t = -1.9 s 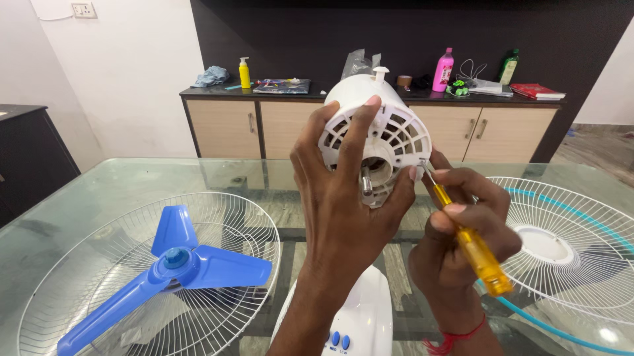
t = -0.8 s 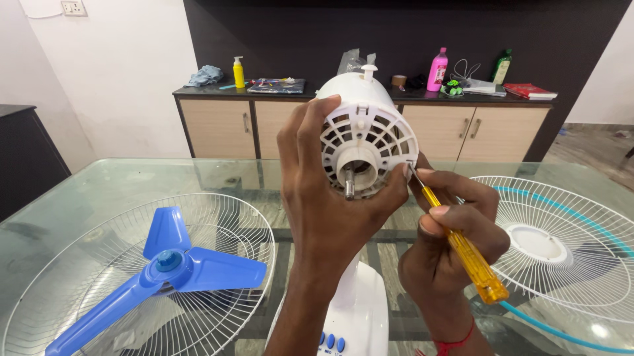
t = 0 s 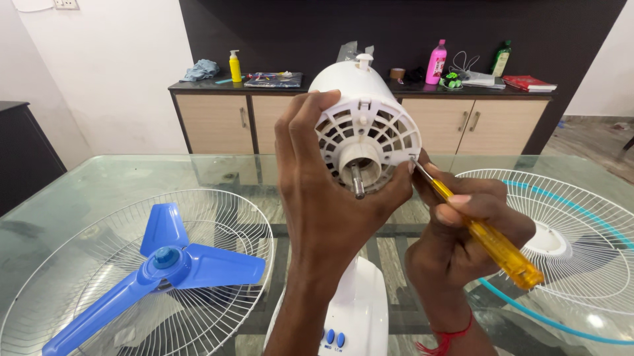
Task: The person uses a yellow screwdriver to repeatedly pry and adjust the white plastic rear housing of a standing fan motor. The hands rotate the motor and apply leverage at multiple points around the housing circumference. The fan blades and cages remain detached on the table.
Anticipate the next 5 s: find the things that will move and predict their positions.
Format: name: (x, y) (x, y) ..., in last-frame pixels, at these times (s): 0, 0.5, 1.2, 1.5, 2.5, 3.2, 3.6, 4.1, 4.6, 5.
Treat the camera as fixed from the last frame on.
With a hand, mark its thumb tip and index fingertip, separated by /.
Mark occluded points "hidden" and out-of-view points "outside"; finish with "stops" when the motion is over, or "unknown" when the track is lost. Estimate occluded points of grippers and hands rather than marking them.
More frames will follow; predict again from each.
yellow screwdriver: (474, 225) (484, 220) (486, 216) (486, 216) (487, 218) (456, 240) (485, 205) (469, 169) (449, 160) (435, 150)
white fan motor housing: (362, 124) (355, 125) (354, 127) (353, 127) (353, 127) (356, 127) (352, 130) stops
left hand: (402, 164)/(330, 101) (395, 166)/(321, 106) (393, 171)/(317, 99) (393, 170)/(317, 99) (395, 171)/(317, 100) (395, 170)/(319, 100) (392, 171)/(316, 100) (392, 175)/(315, 100) (383, 173)/(306, 98) (381, 173)/(307, 94)
right hand: (443, 206)/(469, 199) (456, 207)/(477, 204) (472, 211)/(482, 201) (469, 210)/(481, 202) (468, 216)/(480, 207) (426, 216)/(451, 211) (476, 201)/(476, 194) (479, 166)/(481, 145) (459, 159)/(491, 131) (452, 148)/(455, 119)

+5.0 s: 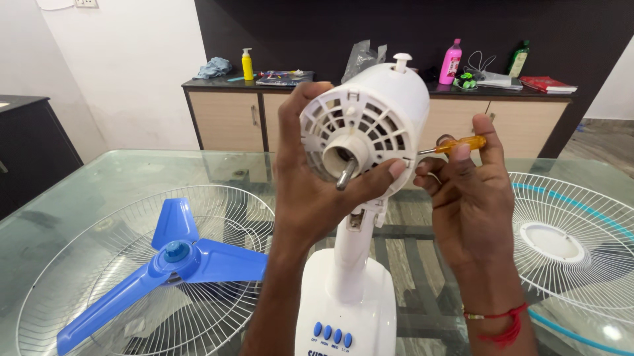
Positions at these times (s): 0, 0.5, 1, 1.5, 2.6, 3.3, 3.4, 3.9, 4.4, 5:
yellow screwdriver: (452, 147) (450, 143) (454, 140) (451, 143) (453, 148) (459, 144) (457, 145) (461, 160) (449, 157) (537, 150)
white fan motor housing: (367, 123) (375, 123) (385, 121) (388, 121) (393, 124) (400, 125) (398, 125) (394, 123) (393, 124) (383, 120)
left hand: (398, 168)/(324, 87) (396, 171)/(331, 83) (391, 175)/(335, 79) (394, 171)/(338, 81) (398, 170)/(347, 87) (396, 174)/(353, 90) (401, 173)/(355, 86) (395, 173)/(346, 90) (413, 173)/(359, 88) (424, 170)/(342, 93)
right hand: (470, 145)/(473, 117) (464, 142)/(474, 119) (462, 144)/(478, 106) (461, 143)/(465, 117) (465, 142)/(465, 120) (465, 141)/(475, 115) (458, 141)/(469, 113) (463, 150)/(479, 138) (469, 148)/(453, 150) (537, 146)/(590, 136)

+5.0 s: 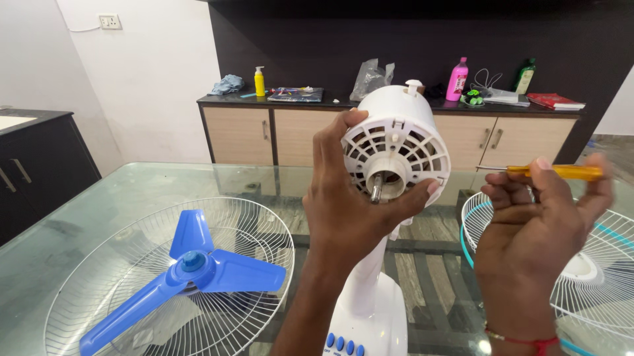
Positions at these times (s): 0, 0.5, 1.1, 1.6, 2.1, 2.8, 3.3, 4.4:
yellow screwdriver: (541, 171) (528, 213) (475, 199) (465, 202) (447, 209) (442, 204) (444, 193) (454, 196)
white fan motor housing: (396, 142) (396, 144) (398, 155) (402, 162) (404, 151) (383, 164) (391, 158) (391, 154)
left hand: (434, 189)/(358, 117) (432, 190)/(354, 114) (386, 213)/(357, 126) (374, 184)/(365, 135) (408, 147)/(392, 118) (401, 162)/(403, 128) (390, 159)/(410, 122) (394, 145)/(412, 119)
right hand: (540, 167)/(590, 159) (490, 207)/(601, 221) (459, 209)/(507, 210) (451, 221)/(484, 219) (429, 220)/(447, 197) (434, 222)/(454, 208) (431, 202)/(467, 200) (447, 197)/(476, 199)

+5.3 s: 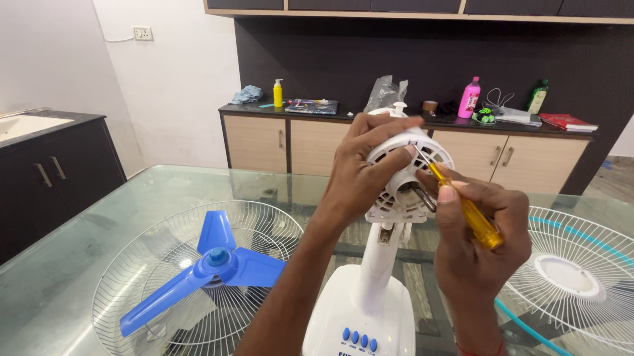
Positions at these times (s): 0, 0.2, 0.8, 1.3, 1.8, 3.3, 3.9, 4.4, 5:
yellow screwdriver: (455, 195) (453, 194) (476, 192) (474, 123) (440, 97) (395, 117) (395, 117) (402, 94) (405, 88)
left hand: (408, 155)/(416, 129) (404, 154)/(411, 133) (400, 157)/(407, 133) (398, 155)/(401, 130) (398, 154)/(392, 135) (397, 153)/(389, 146) stops
right hand: (448, 191)/(459, 194) (444, 189)/(455, 193) (472, 177)/(484, 171) (494, 105)/(498, 105) (441, 78)/(452, 56) (387, 105)/(389, 98) (387, 103)/(389, 94) (393, 81)/(395, 61) (398, 76)/(400, 42)

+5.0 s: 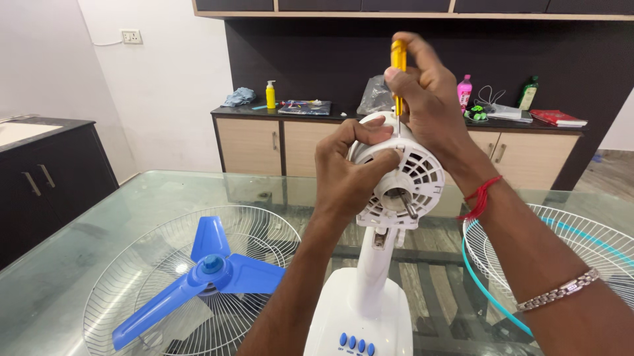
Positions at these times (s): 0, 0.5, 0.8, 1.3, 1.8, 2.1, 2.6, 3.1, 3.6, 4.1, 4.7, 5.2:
yellow screwdriver: (398, 87) (437, 101) (481, 125) (511, 195) (447, 228) (429, 231) (404, 230) (409, 237) (411, 237) (415, 238) (420, 232) (424, 231)
white fan motor housing: (396, 165) (398, 165) (403, 165) stops
left hand: (394, 155)/(386, 145) (396, 151)/(385, 143) (401, 152)/(392, 143) (390, 181)/(378, 142) (377, 200)/(361, 162) (373, 203)/(362, 165) (373, 204)/(363, 167) (375, 204)/(365, 169) (376, 203)/(368, 171) (379, 205)/(368, 174) (382, 200)/(369, 173) (381, 199)/(369, 173)
right hand: (391, 75)/(392, 40) (436, 78)/(439, 90) (496, 107)/(503, 107) (509, 186)/(543, 189) (435, 225)/(477, 223) (413, 228)/(454, 231) (387, 227)/(413, 231) (393, 230)/(422, 235) (394, 228)/(425, 235) (399, 226)/(433, 236) (401, 223)/(439, 226) (403, 224)/(446, 228)

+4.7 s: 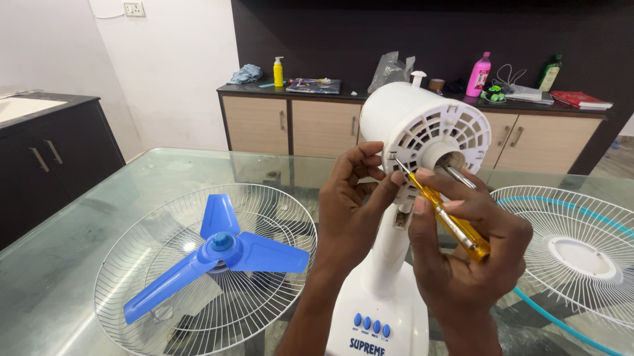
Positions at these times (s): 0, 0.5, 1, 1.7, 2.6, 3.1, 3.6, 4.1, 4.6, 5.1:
yellow screwdriver: (442, 209) (445, 208) (448, 207) (441, 211) (452, 216) (443, 220) (459, 222) (407, 218) (315, 167) (338, 172)
white fan motor housing: (425, 136) (426, 137) (424, 138) (422, 137) (406, 134) (411, 131) (409, 133) (412, 140) stops
left hand: (398, 176)/(384, 147) (397, 174)/(384, 147) (394, 176)/(383, 145) (390, 179)/(380, 151) (391, 179)/(378, 158) (391, 173)/(384, 161) (405, 196)/(381, 153) (389, 216)/(390, 195) (331, 172)/(286, 150) (350, 172)/(321, 158)
right hand: (420, 199)/(464, 202) (422, 200)/(471, 204) (426, 201)/(476, 206) (419, 200)/(466, 213) (426, 202)/(477, 216) (421, 202)/(464, 223) (441, 216)/(489, 231) (394, 222)/(468, 197) (440, 197)/(516, 158) (407, 165)/(480, 104)

